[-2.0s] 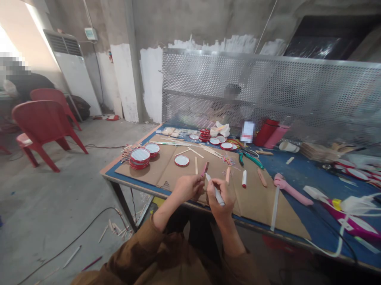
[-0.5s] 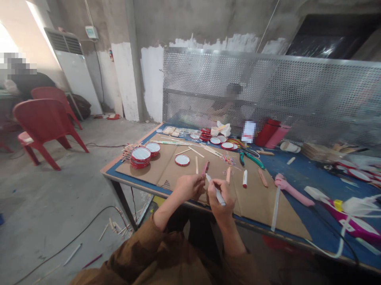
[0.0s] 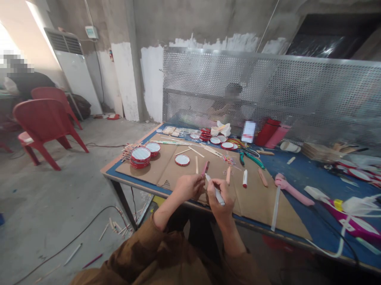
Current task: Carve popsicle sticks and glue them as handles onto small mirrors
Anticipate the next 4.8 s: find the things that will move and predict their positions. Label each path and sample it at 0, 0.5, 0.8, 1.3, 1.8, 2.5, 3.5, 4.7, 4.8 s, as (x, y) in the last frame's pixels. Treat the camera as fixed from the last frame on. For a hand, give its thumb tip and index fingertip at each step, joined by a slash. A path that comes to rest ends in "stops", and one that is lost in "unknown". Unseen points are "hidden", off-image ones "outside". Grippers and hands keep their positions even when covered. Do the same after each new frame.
white marker pen: (215, 190) (219, 190) (216, 190) (215, 190) (216, 190) (216, 190) (217, 188) (223, 189) (222, 187)
right hand: (211, 183)/(209, 183) (215, 183)/(213, 183) (212, 184)/(210, 183) (211, 183)/(209, 183) (212, 183)/(211, 182) (212, 183)/(210, 183) (213, 183)/(212, 181) stops

